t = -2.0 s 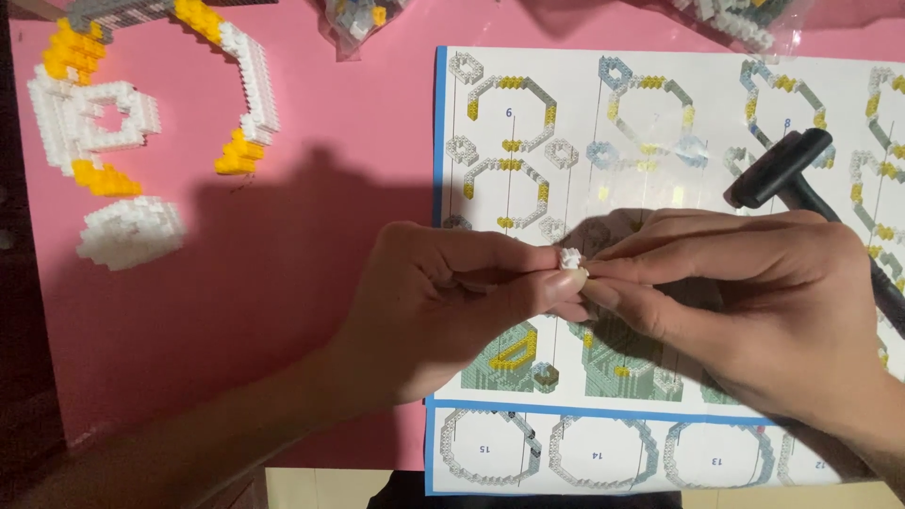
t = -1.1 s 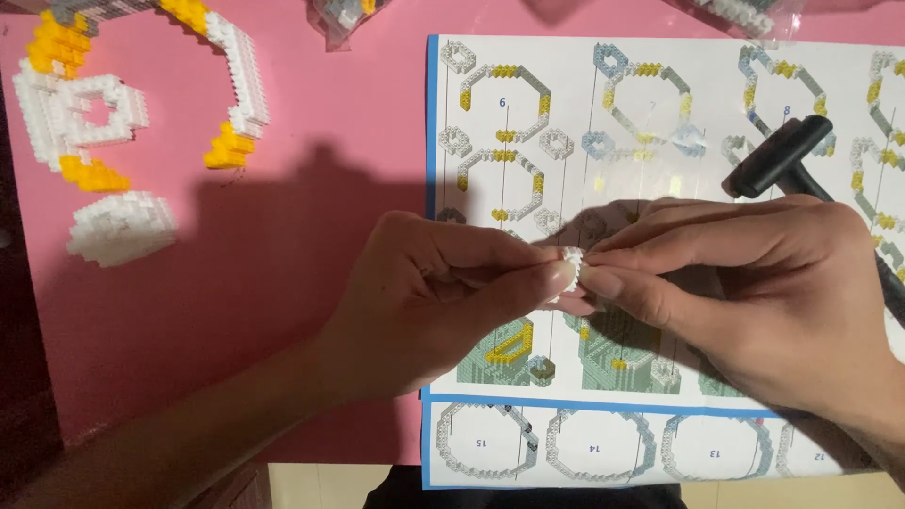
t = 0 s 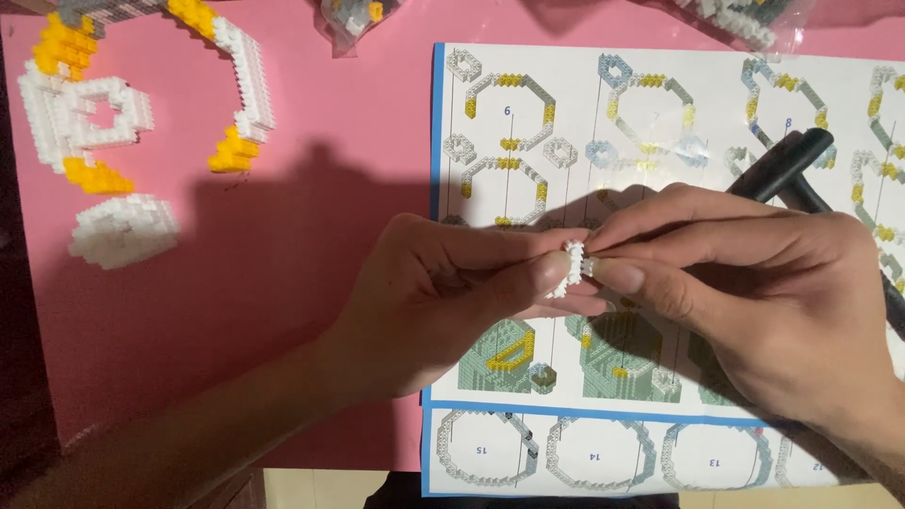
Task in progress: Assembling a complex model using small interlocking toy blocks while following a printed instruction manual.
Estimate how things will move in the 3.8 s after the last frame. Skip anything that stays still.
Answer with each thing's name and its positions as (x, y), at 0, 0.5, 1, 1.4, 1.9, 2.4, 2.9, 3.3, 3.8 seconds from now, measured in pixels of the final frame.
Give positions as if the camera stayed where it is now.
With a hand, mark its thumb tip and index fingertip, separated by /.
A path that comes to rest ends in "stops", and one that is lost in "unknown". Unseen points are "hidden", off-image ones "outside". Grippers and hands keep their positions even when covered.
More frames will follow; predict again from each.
white L-shaped block assembly: (571, 269) (571, 270) (569, 273) (570, 275) (577, 280) (549, 297) (511, 291) stops
small black hammer: (826, 216) (826, 216) (826, 216) (826, 216) (826, 216) (826, 216) (718, 309) (672, 317) (702, 322)
left hand: (552, 271)/(589, 232) (552, 276)/(591, 243) (551, 283)/(586, 244) (554, 283)/(589, 254) (557, 289)/(554, 272) (544, 286)/(542, 243) (513, 233)/(475, 165) (510, 233)/(478, 170) (513, 226)/(483, 171)
right hand: (611, 277)/(603, 262) (611, 277)/(603, 262) (602, 279)/(597, 269) (601, 277)/(591, 269) (900, 246)/(852, 222) (904, 333)/(901, 287) (837, 383)/(832, 361) (796, 424)/(774, 358) (784, 398)/(798, 369)

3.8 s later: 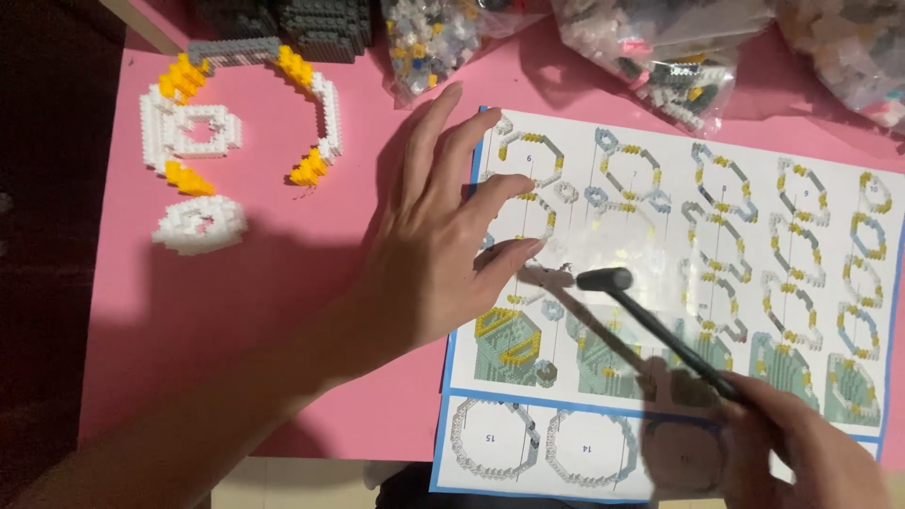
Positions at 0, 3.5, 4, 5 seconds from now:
white L-shaped block assembly: (544, 269) (544, 269) (618, 287) (508, 169)
small black hammer: (667, 338) (825, 242) stops
left hand: (537, 238)/(522, 193) (593, 285)/(595, 268) (615, 350)/(598, 240) (526, 193)/(541, 210)
right hand: (732, 402)/(740, 381) (699, 360)/(695, 336) (644, 318)/(630, 339) outside

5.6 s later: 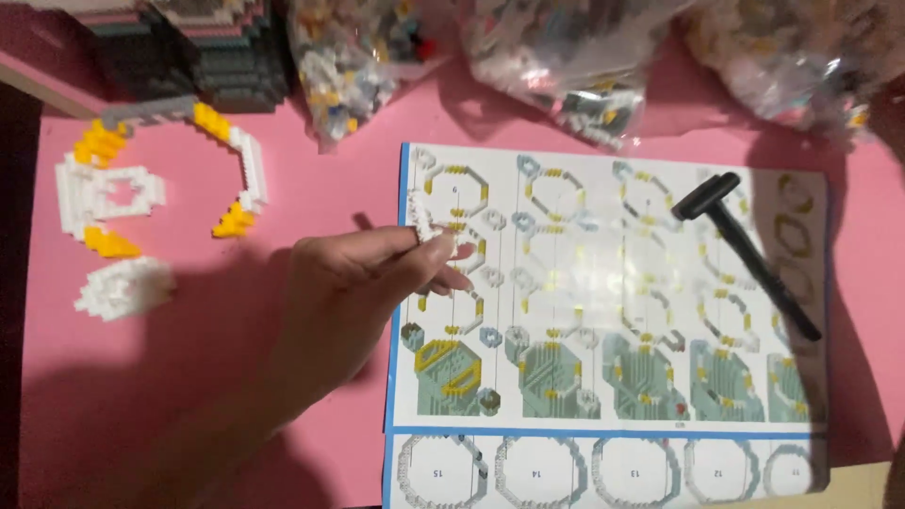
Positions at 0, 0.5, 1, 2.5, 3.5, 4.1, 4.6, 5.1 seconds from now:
white L-shaped block assembly: (428, 226) (461, 267) (463, 255) (477, 267) (473, 263) (471, 265) stops
small white block: hidden hidden (559, 262) (506, 286) (501, 278) (504, 281) stops
left hand: (442, 256)/(458, 287) (467, 295)/(485, 297) (466, 280)/(489, 277) (481, 307)/(487, 314) (474, 301)/(492, 293) (471, 299)/(493, 292) (471, 302)/(491, 294) (471, 293)/(494, 284)

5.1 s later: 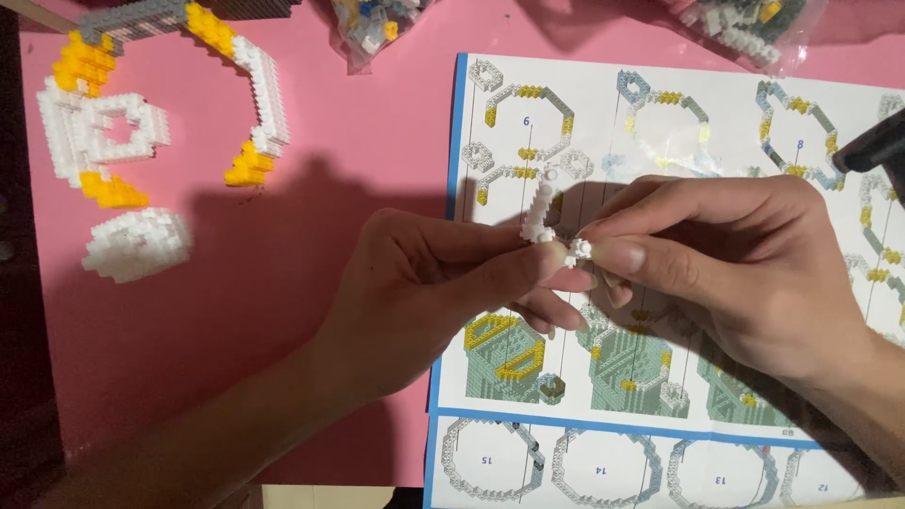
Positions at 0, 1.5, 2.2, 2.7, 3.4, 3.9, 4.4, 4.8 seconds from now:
white L-shaped block assembly: (542, 226) (547, 229) (545, 227) (537, 227) (542, 228) (562, 286) stops
small black hammer: (894, 167) (894, 167) (894, 167) (894, 167) (894, 167) (894, 167) outside (728, 317)
left hand: (544, 261)/(573, 246) (549, 273)/(572, 261) (546, 268)/(571, 266) (539, 259)/(567, 255) (544, 258)/(567, 258) (576, 322)/(582, 217) (571, 313)/(575, 179) (558, 302)/(559, 211)
right hand: (612, 253)/(589, 244) (614, 255)/(593, 241) (608, 257)/(588, 243) (600, 259)/(585, 243) (593, 263)/(583, 234) (696, 274)/(656, 228) outside (807, 395)/(804, 350)

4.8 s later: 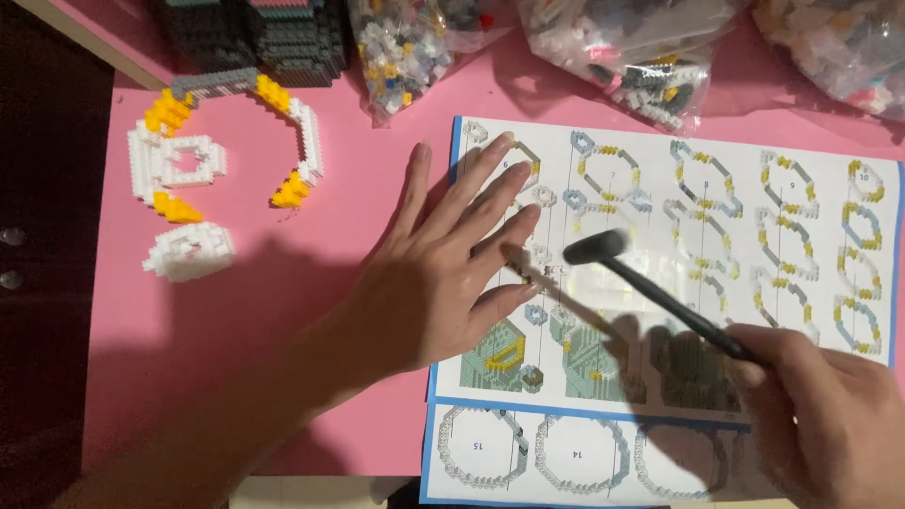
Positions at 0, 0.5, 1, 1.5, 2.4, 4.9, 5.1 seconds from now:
white L-shaped block assembly: (534, 266) (534, 266) (534, 266) (534, 266) (514, 235) stops
small black hammer: (665, 301) (691, 287) (627, 321) (674, 297) (766, 252) hidden (747, 176)
short white block strip: hidden hidden hidden hidden hidden (643, 208) (593, 222)
left hand: (537, 290)/(535, 219) (539, 290)/(539, 217) (538, 288)/(538, 217) (535, 298)/(538, 244) (506, 235)/(488, 242) (521, 254)/(524, 240) (519, 256)/(520, 241)
right hand: (733, 368)/(731, 338) (753, 369)/(732, 357) (698, 383)/(693, 352) unknown

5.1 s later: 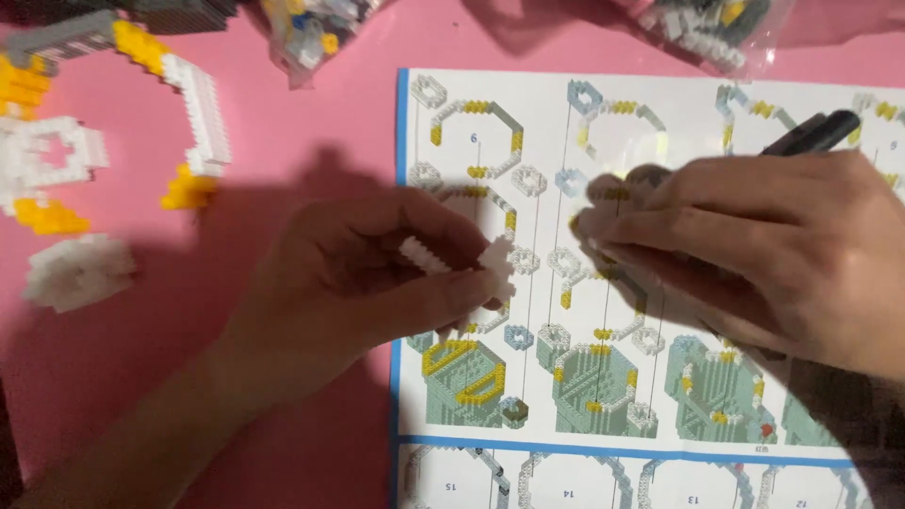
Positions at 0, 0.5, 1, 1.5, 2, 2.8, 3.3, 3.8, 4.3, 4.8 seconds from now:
white L-shaped block assembly: (470, 269) (517, 322) (514, 328) (514, 327) (516, 323) (507, 318) (474, 300) (480, 288) (484, 287) (497, 300)
short white block strip: (591, 226) (613, 267) (605, 264) (609, 252) (593, 254) (599, 241) (598, 257) (600, 256) (606, 271) (559, 298)
left hand: (480, 290)/(482, 265) (528, 351)/(529, 309) (522, 355)/(537, 318) (526, 356)/(531, 324) (532, 346)/(538, 317) (514, 340)/(525, 317) (508, 327)/(516, 316) (510, 307)/(526, 302) (512, 327)/(517, 327) (516, 341)/(530, 351)
right hand: (607, 270)/(593, 218) (601, 285)/(628, 240) (614, 275)/(605, 247) (627, 258)/(611, 232) (609, 274)/(592, 223) (626, 249)/(593, 212) (621, 265)/(605, 260) (620, 261)/(601, 258) (635, 284)/(607, 256) (582, 303)/(550, 277)

